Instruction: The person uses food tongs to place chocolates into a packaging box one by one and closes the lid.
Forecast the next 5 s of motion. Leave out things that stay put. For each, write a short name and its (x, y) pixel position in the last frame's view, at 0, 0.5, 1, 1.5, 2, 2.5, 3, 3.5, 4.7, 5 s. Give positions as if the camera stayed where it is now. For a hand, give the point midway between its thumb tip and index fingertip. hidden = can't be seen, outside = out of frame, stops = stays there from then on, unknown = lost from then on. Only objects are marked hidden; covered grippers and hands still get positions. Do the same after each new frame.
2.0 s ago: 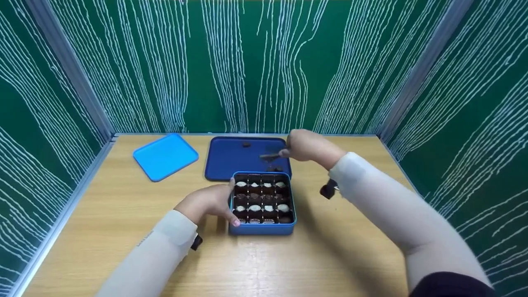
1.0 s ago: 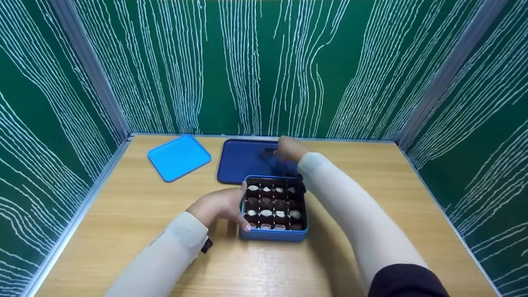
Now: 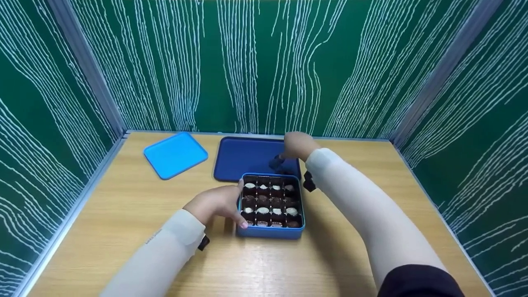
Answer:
metal food tongs: (279, 159) (280, 159) (283, 162) (285, 207) (282, 213) (283, 212) (298, 162) (296, 166) (292, 161) (282, 173)
brown chocolate piece: (273, 166) (274, 166) (275, 169) (277, 221) stops
brown chocolate piece: (289, 172) (289, 172) (289, 172) (289, 172) (289, 172) (289, 172) (289, 172) (289, 172) (288, 169) (275, 183)
right hand: (294, 154) (295, 154) (300, 159) (300, 205) (295, 213) (296, 212) (316, 158) (312, 163) (309, 154) (299, 175)

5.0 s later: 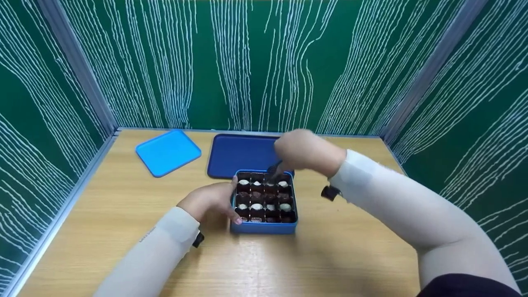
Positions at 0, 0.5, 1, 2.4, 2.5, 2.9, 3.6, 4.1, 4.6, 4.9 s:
metal food tongs: (276, 168) (262, 203) (262, 205) (288, 158) (284, 160) (278, 160) (284, 156) (283, 160) stops
brown chocolate piece: (269, 178) (257, 217) stops
right hand: (293, 171) (276, 199) (274, 204) (306, 156) (302, 158) (295, 157) (301, 152) (299, 155) stops

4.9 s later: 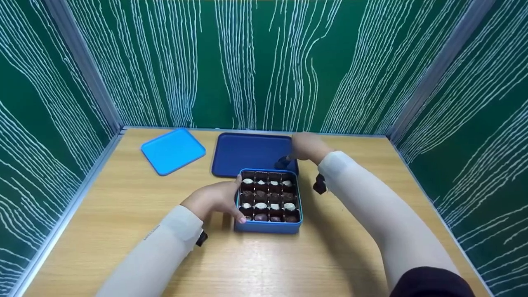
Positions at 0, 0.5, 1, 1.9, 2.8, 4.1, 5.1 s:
metal food tongs: (287, 159) (275, 161) (254, 206) (247, 209) (318, 152) (329, 161) (342, 168)
brown chocolate piece: (280, 165) (267, 168) (247, 215) stops
left hand: (255, 194) (253, 196) (252, 196) (256, 204) (251, 196) (226, 157) (192, 172)
right hand: (301, 155) (293, 159) (271, 200) (259, 203) (331, 158) (333, 164) (308, 188)

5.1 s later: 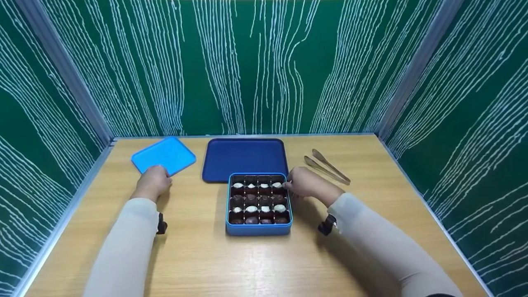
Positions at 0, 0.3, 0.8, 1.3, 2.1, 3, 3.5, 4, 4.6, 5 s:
light blue box lid: (163, 158) (163, 158) (163, 160) (173, 145) (255, 141) (260, 179) (258, 194) stops
left hand: (182, 179) (179, 177) (178, 179) (176, 159) (238, 157) (241, 176) (243, 195) (244, 197) (243, 204) (248, 193)
right hand: (297, 189) (296, 189) (296, 188) (295, 173) (294, 135) (297, 169) (294, 183) stops

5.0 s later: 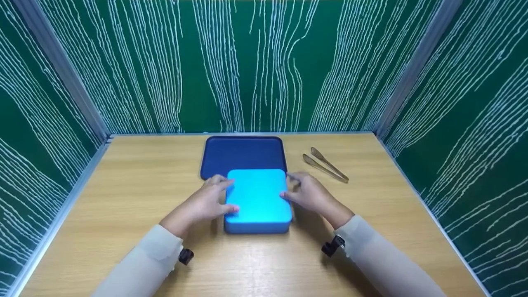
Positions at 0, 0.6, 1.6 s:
right hand: (292, 183) (286, 194) unknown

